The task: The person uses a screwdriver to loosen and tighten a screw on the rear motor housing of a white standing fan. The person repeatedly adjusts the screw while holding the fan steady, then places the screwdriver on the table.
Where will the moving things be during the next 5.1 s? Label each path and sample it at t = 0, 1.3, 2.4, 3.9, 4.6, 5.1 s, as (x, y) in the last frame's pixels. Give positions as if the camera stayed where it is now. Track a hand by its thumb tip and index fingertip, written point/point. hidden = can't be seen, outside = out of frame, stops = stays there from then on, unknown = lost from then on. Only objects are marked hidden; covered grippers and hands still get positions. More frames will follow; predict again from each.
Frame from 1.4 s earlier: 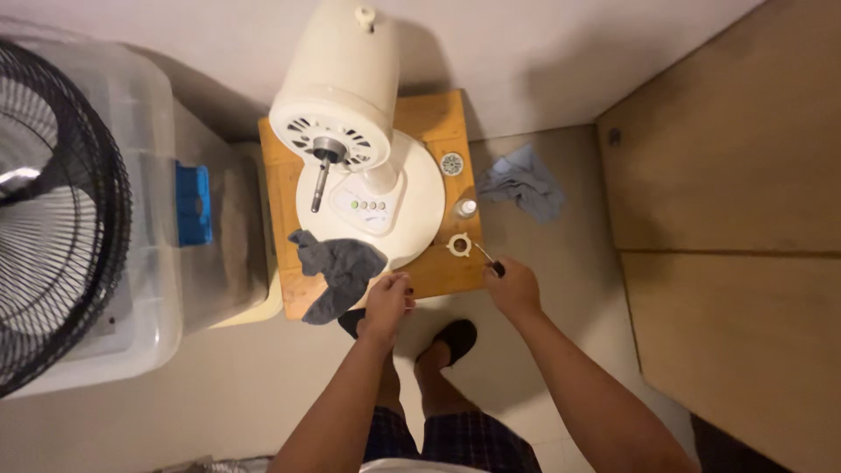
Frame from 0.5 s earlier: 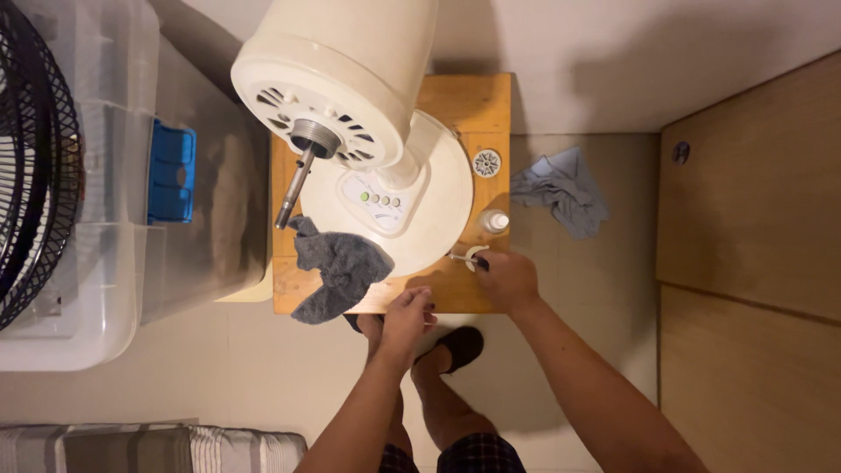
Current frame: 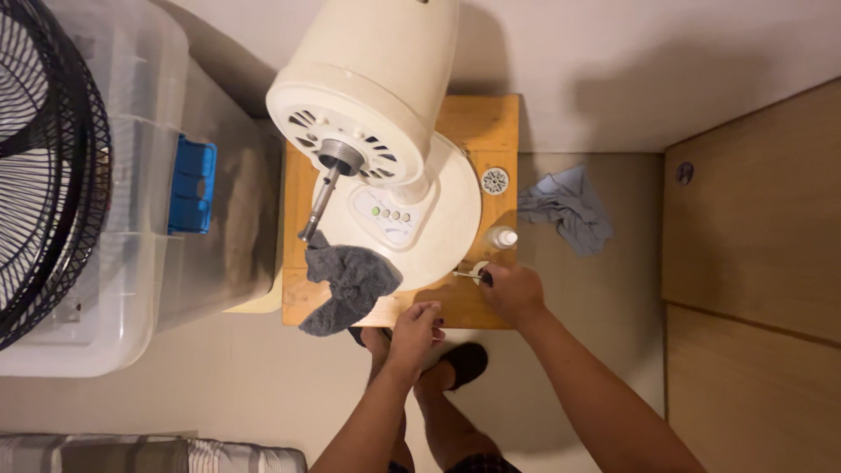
left hand: (436, 306)/(441, 306) (425, 298)/(432, 300) (463, 279)/(465, 272) (472, 270)/(473, 260) stops
right hand: (481, 280)/(486, 276) (475, 264)/(483, 268) (475, 272)/(482, 269) (476, 278)/(482, 271) (486, 287)/(477, 269) (486, 281)/(479, 270)

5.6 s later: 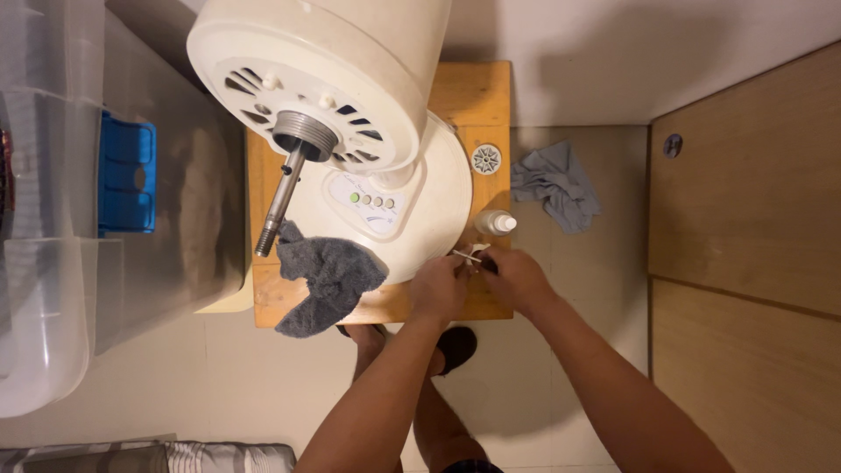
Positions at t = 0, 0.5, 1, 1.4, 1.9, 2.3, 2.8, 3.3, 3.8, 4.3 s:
black-handled screwdriver: (485, 263) (487, 267) (468, 262) (370, 261) (268, 265) (242, 255) (278, 264) (280, 237) (252, 230) (250, 219)
small metal screw: hidden hidden (430, 270) (319, 263) (213, 184) (209, 161) (242, 155) (241, 117) (256, 120) (241, 108)
left hand: (469, 269)/(471, 254) (461, 266)/(466, 243) (433, 277)/(437, 262) (321, 271)/(322, 275) (187, 187)/(228, 190) (183, 167)/(226, 173) (226, 156)/(258, 171) (221, 127)/(253, 147) (231, 123)/(266, 142) (213, 109)/(257, 128)
right hand: (484, 272)/(480, 263) (478, 269)/(482, 251) (449, 260)/(450, 263) (341, 266)/(345, 253) (256, 284)/(255, 274) (224, 270)/(222, 262) (257, 275)/(263, 256) (264, 247)/(265, 235) (238, 237)/(234, 228) (240, 224)/(231, 219)

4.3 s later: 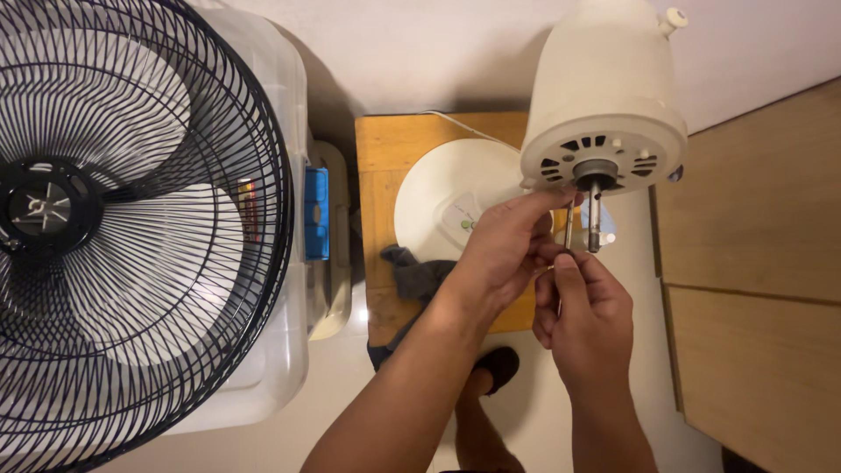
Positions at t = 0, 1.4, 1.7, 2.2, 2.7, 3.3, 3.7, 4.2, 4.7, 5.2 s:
black-handled screwdriver: (566, 255) (565, 255) (564, 246) (563, 259) (566, 259) (570, 259) (568, 254) (569, 261) (571, 275) (585, 283)
left hand: (559, 193)/(576, 202) (566, 192)/(584, 199) (561, 189)/(579, 199) (559, 186)/(579, 202) (574, 199)/(587, 221) (566, 191)/(584, 206) (566, 190)/(580, 195) (568, 199)/(568, 213) (579, 207)/(578, 232) (595, 219)/(608, 227)
right hand: (564, 258)/(539, 256) (587, 249)/(543, 244) (572, 249)/(545, 248) (585, 245)/(546, 245) (592, 249)/(553, 247) (584, 267)/(552, 262) (559, 271)/(559, 263) (577, 266)/(546, 265) (577, 272)/(560, 269) (605, 275)/(565, 266)

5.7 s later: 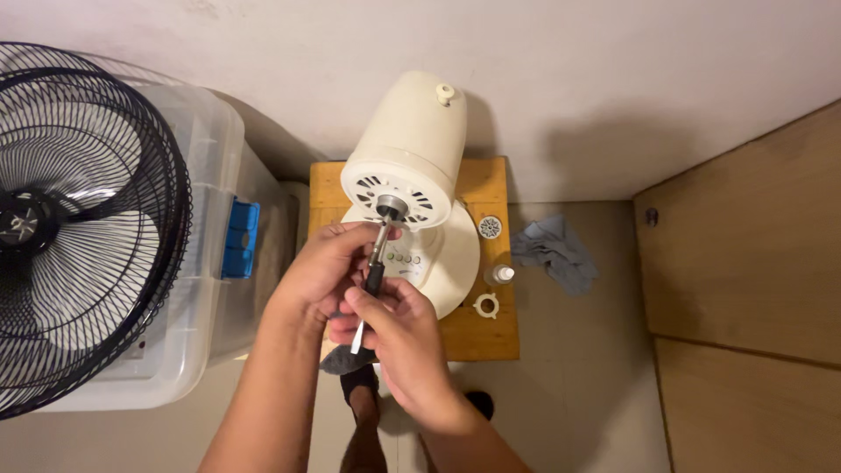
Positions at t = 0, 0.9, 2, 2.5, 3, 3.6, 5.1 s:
black-handled screwdriver: (374, 279) (364, 268) (347, 263) stops
left hand: (382, 233)/(391, 239) (359, 215)/(366, 224) (343, 205)/(352, 222) (346, 208)/(356, 223) (345, 208)/(355, 221) (344, 207)/(354, 220) (353, 224)/(371, 229)
right hand: (359, 291)/(355, 286) (348, 276)/(367, 268) (331, 272)/(356, 272) (336, 280)/(357, 280) (339, 283)/(358, 283) (344, 278)/(359, 276) (341, 281)/(353, 285)

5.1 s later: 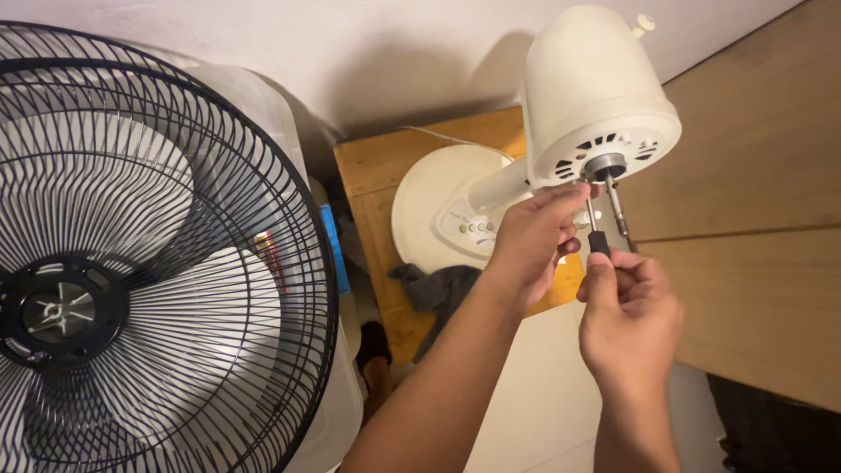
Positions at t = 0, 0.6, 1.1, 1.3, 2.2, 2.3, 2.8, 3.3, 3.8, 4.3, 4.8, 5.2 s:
black-handled screwdriver: (598, 242) (603, 244) (598, 243) (599, 244) (599, 243) (599, 243) (598, 239) (596, 237) (593, 239) (609, 286) (613, 254) (584, 233)
left hand: (579, 193)/(591, 194) (578, 187)/(593, 188) (579, 191)/(596, 196) (573, 184)/(589, 187) (571, 179)/(587, 185) (572, 178)/(585, 186) (575, 177)/(594, 186) (576, 175)/(589, 180) (571, 175)/(584, 183) (551, 210)/(565, 219) (584, 238)/(591, 240) (560, 218)/(562, 222)
right hand: (599, 258)/(600, 259) (599, 254)/(610, 251) (593, 254)/(610, 241) (593, 252)/(609, 246) (593, 254)/(607, 240) (592, 252)/(607, 236) (599, 254)/(599, 242) (601, 250)/(593, 246) (596, 251)/(592, 246) (593, 292)/(603, 275) (586, 247)/(600, 230) (562, 216)/(574, 209)

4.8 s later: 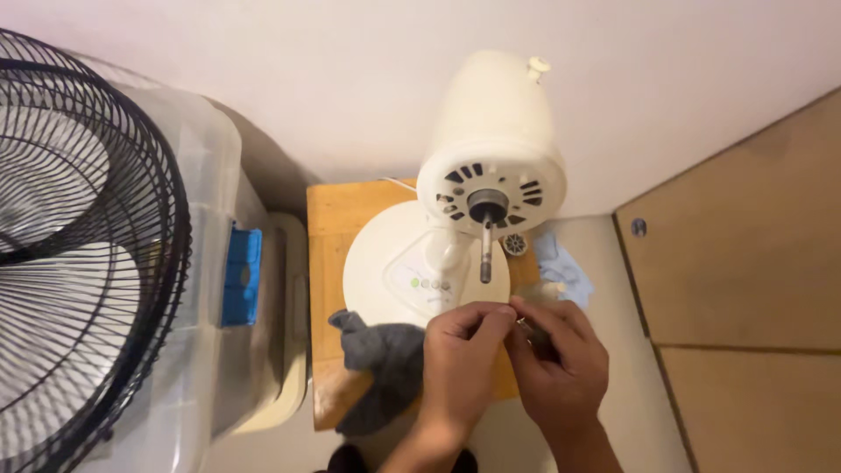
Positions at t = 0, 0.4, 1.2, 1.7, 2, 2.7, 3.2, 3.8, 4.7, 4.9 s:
black-handled screwdriver: (536, 336) (518, 310) (622, 215) (626, 155) (635, 155) (620, 149) (637, 187) (539, 254) (534, 259) (530, 266)
white fan body with motor housing: (489, 184) (489, 184) (509, 179) (512, 174) (514, 148) (508, 163) (510, 180) (509, 186) stops
left hand: (506, 313)/(518, 317) (489, 287)/(495, 294) (490, 238)/(429, 170) (500, 243)/(442, 191) (428, 185)/(440, 141) (460, 126)/(485, 83) (470, 131)/(489, 85) (473, 139)/(490, 93) stops
right hand: (508, 324)/(520, 304) (496, 287)/(506, 280) (604, 181)/(600, 176) (610, 136)/(600, 125) (622, 127)/(618, 118) (616, 122)/(596, 98) (630, 163)/(630, 149) (502, 235)/(510, 224) (503, 231)/(515, 233) (500, 236)/(517, 234)

